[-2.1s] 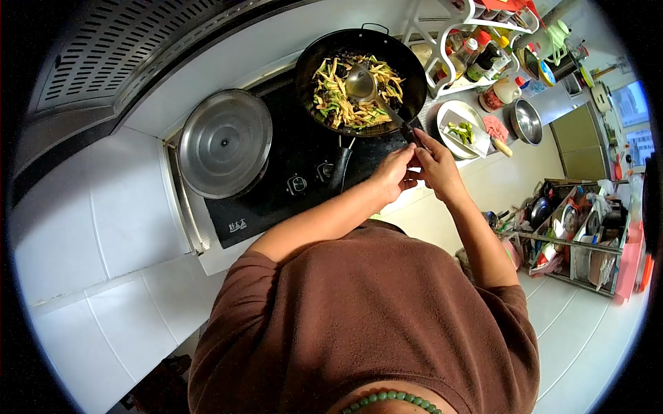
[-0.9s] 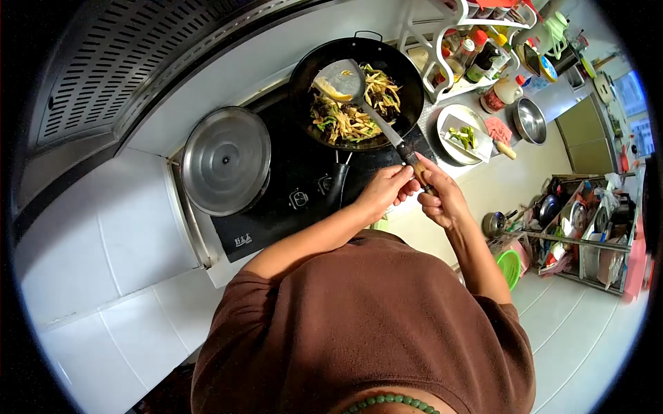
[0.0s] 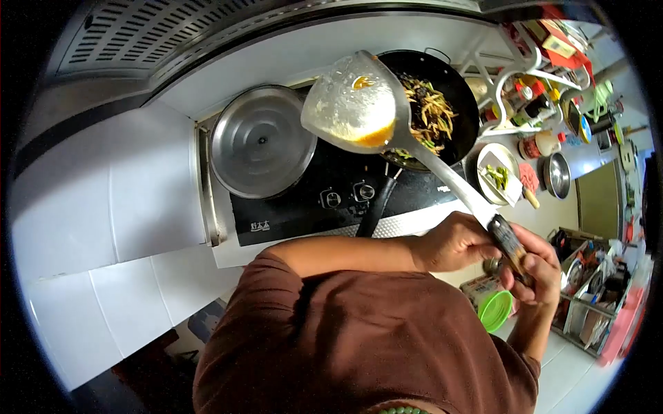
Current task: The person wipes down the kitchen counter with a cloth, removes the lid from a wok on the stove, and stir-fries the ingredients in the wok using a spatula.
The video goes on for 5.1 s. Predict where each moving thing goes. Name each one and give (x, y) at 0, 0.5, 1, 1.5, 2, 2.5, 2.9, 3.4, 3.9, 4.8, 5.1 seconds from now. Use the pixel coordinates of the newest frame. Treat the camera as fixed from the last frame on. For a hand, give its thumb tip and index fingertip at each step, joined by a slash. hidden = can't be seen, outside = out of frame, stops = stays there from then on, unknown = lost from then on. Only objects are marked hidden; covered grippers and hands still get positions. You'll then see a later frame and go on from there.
metal spatula with wooden handle: (427, 158) (413, 242) (401, 249) (412, 256) (425, 276) (405, 228) (457, 148) (463, 168) (446, 164) (449, 171) (486, 161)
left hand: (497, 258)/(499, 247) (490, 301)/(496, 282) (480, 309)/(485, 287) (483, 310)/(486, 286) (483, 313)/(486, 290) (515, 321)/(517, 296) (493, 221)/(493, 240) (470, 211)/(474, 221) (448, 208)/(455, 220) (449, 216)/(454, 224) (486, 197)/(491, 207)
right hand: (529, 259)/(507, 226) (568, 299)/(538, 300) (546, 292)/(521, 287) (538, 282)/(514, 278) (527, 286)/(507, 274) (557, 304)/(530, 285) (517, 238)/(506, 211) (481, 229)/(481, 210) (452, 228)/(456, 207) (447, 236)/(456, 215) (489, 219)/(499, 195)

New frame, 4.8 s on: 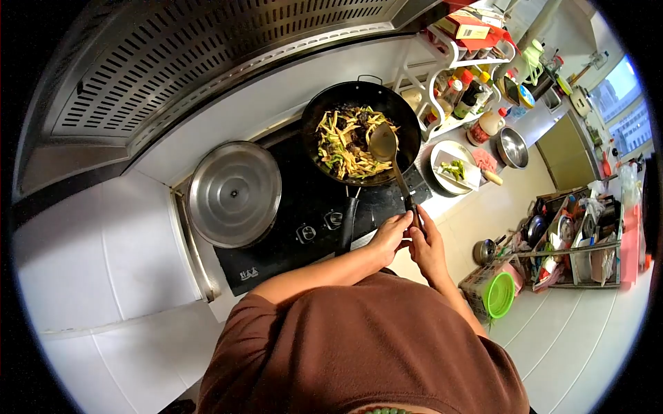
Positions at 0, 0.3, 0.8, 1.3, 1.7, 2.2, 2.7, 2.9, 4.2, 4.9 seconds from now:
metal spatula with wooden handle: (399, 175) (427, 155) (413, 126) (401, 137) (386, 100) (376, 140) (408, 167) (390, 175) (372, 129) (390, 157)
left hand: (410, 212)/(419, 218) (438, 185)/(446, 192) (429, 136)/(439, 143) (419, 139)/(438, 142) (409, 99)/(425, 108) (399, 134)/(418, 132) (452, 172)/(467, 179) (427, 177)/(440, 183) (398, 143)/(412, 143) (416, 185)/(425, 189)
right hand: (414, 230)/(418, 210) (445, 202)/(449, 179) (439, 144)/(431, 140) (438, 150)/(428, 136) (425, 114)/(413, 103) (423, 141)/(399, 134) (464, 178)/(453, 165) (437, 186)/(422, 171) (414, 156)/(398, 137) (425, 198)/(418, 179)

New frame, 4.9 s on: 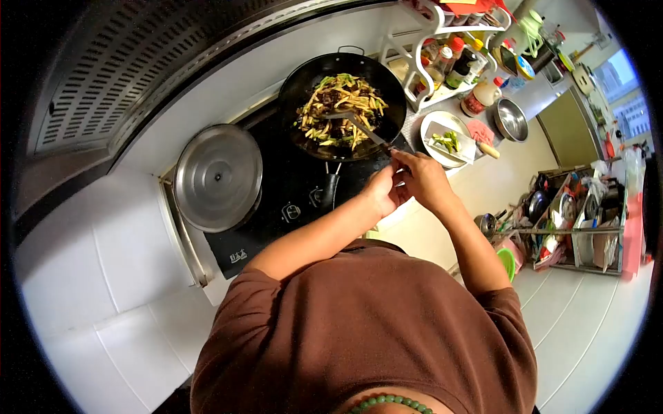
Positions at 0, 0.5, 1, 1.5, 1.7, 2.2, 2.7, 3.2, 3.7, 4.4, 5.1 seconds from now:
metal spatula with wooden handle: (367, 130) (391, 129) (383, 120) (359, 139) (365, 134) (350, 157) (340, 163) (350, 162) (360, 160) (371, 164) (376, 165)
left hand: (399, 160)/(408, 164) (423, 166)/(432, 172) (404, 150)/(416, 155) (384, 171)/(393, 176) (384, 175)/(395, 182) (350, 200)/(358, 197) (337, 218)/(344, 205) (345, 199)/(355, 199) (349, 198)/(357, 197) (374, 203)/(377, 204) (381, 206)/(383, 205)
right hand: (407, 173)/(399, 153) (432, 184)/(428, 159) (414, 165)/(410, 143) (395, 188)/(387, 166) (394, 187)/(393, 162) (367, 197)/(361, 189) (356, 201)/(344, 205) (359, 200)/(347, 198) (367, 204)/(354, 194) (384, 190)/(378, 202) (388, 198)/(383, 204)

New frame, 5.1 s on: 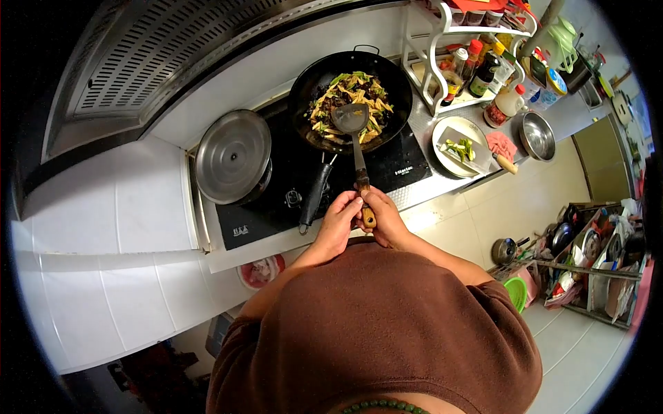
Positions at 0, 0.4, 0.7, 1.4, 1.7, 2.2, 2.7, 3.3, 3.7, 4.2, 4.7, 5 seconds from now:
metal spatula with wooden handle: (358, 156) (358, 156) (358, 157) (345, 162) (343, 162) (353, 155) (359, 151) (357, 151) (355, 149) (354, 147) (354, 147) (367, 119)
left hand: (359, 198)/(363, 198) (361, 198)/(365, 198) (358, 200)/(363, 200) (341, 203)/(347, 204) (340, 204)/(347, 203) (358, 196)/(367, 194) (367, 192)/(374, 194) (366, 189)/(373, 190) (365, 188)/(371, 191) (365, 185)/(370, 189) (365, 183)/(371, 188) (392, 155)/(403, 162)
right hand: (366, 191)/(361, 196) (367, 191)/(362, 195) (365, 193)/(357, 194) (346, 197)/(340, 198) (345, 198)/(338, 198) (364, 191)/(358, 192) (374, 188)/(366, 189) (371, 184)/(362, 185) (370, 183)/(360, 184) (368, 182)/(362, 186) (368, 179)/(363, 186) (391, 152)/(389, 154)

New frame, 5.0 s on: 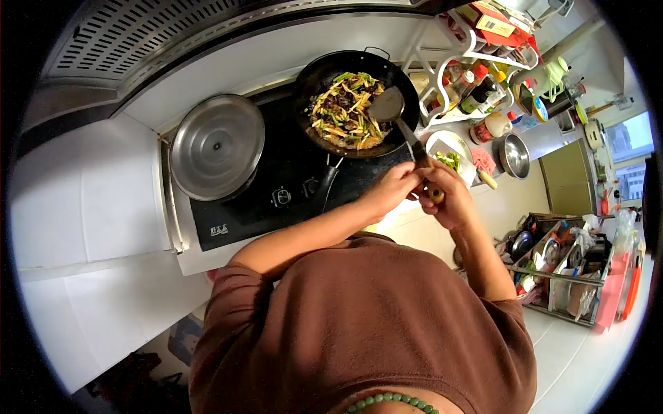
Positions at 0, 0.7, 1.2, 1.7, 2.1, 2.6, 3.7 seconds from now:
metal spatula with wooden handle: (407, 134) (417, 110) (402, 113) (411, 74) (384, 78) (394, 78) (404, 136)
left hand: (421, 171)/(428, 178) (434, 122)/(443, 131) (441, 151)/(454, 151) (443, 89)/(454, 93) (414, 81)/(435, 86) (423, 79)/(448, 88) (454, 157)/(473, 169)
right hand: (428, 171)/(424, 171) (438, 116)/(442, 123) (442, 143)/(429, 124) (444, 82)/(437, 84) (423, 90)/(409, 81) (438, 92)/(424, 79) (461, 177)/(452, 148)

